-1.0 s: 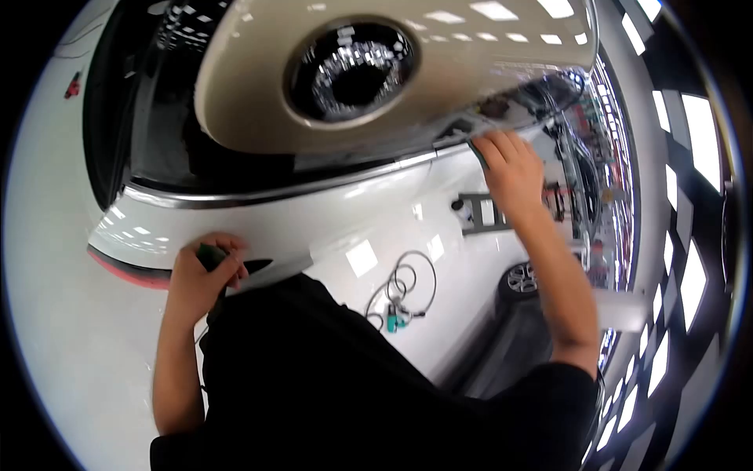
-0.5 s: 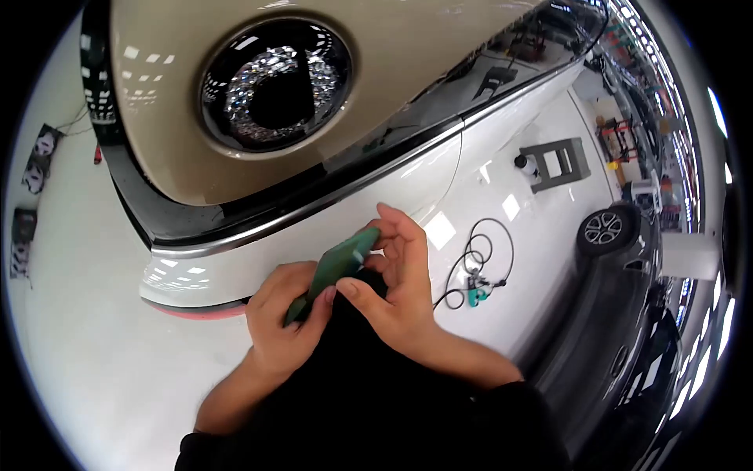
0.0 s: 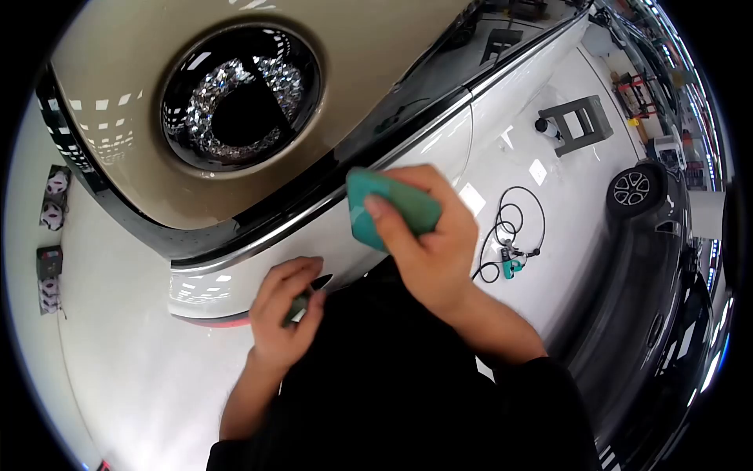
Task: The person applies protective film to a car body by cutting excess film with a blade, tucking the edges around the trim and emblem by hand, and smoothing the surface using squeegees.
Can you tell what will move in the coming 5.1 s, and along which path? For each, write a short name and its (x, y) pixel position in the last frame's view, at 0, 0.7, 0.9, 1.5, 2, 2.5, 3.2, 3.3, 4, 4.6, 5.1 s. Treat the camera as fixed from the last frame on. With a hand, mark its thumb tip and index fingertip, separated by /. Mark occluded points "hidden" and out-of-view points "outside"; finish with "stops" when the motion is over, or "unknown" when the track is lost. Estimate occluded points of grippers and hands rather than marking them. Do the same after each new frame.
green and teal squeegee: (388, 207) (430, 94) (510, 53) (391, 239) (430, 146) (534, 4) hidden hidden hidden hidden hidden
small dark green scraper tool: (296, 309) (265, 278) (265, 279) (335, 283) (320, 317) (291, 278) (288, 280) (289, 280) (292, 274) (293, 271) (284, 277)
left hand: (315, 290)/(316, 270) (288, 263)/(288, 249) (288, 264)/(287, 254) (363, 279)/(355, 254) (347, 303)/(344, 273) (313, 268)/(311, 248) (309, 270)/(305, 256) (311, 269)/(307, 255) (311, 262)/(307, 245) (312, 258)/(307, 246) (305, 266)/(300, 254)
right hand: (376, 201)/(377, 178) (401, 80)/(420, 69) (499, 22)/(503, 24) (377, 237)/(376, 217) (419, 133)/(426, 113) outside (440, 298)/(441, 291) (435, 293)/(443, 287) (432, 281)/(423, 282) (423, 289)/(422, 286) unknown

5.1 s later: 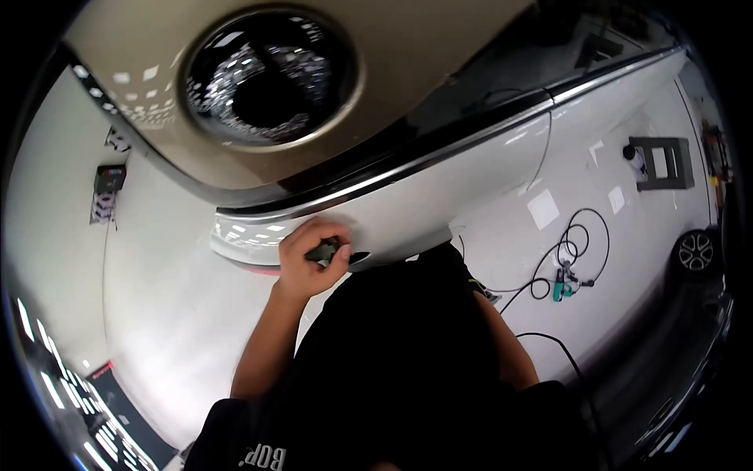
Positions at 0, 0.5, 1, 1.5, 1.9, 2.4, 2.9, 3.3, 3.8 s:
left hand: (346, 244)/(344, 231) (347, 254)/(343, 241) (347, 258)/(345, 246) (344, 250)/(345, 240) (345, 250)/(343, 241) (343, 248)/(342, 239) (345, 236)/(346, 223) (340, 246)/(340, 235) (344, 259)/(346, 241)

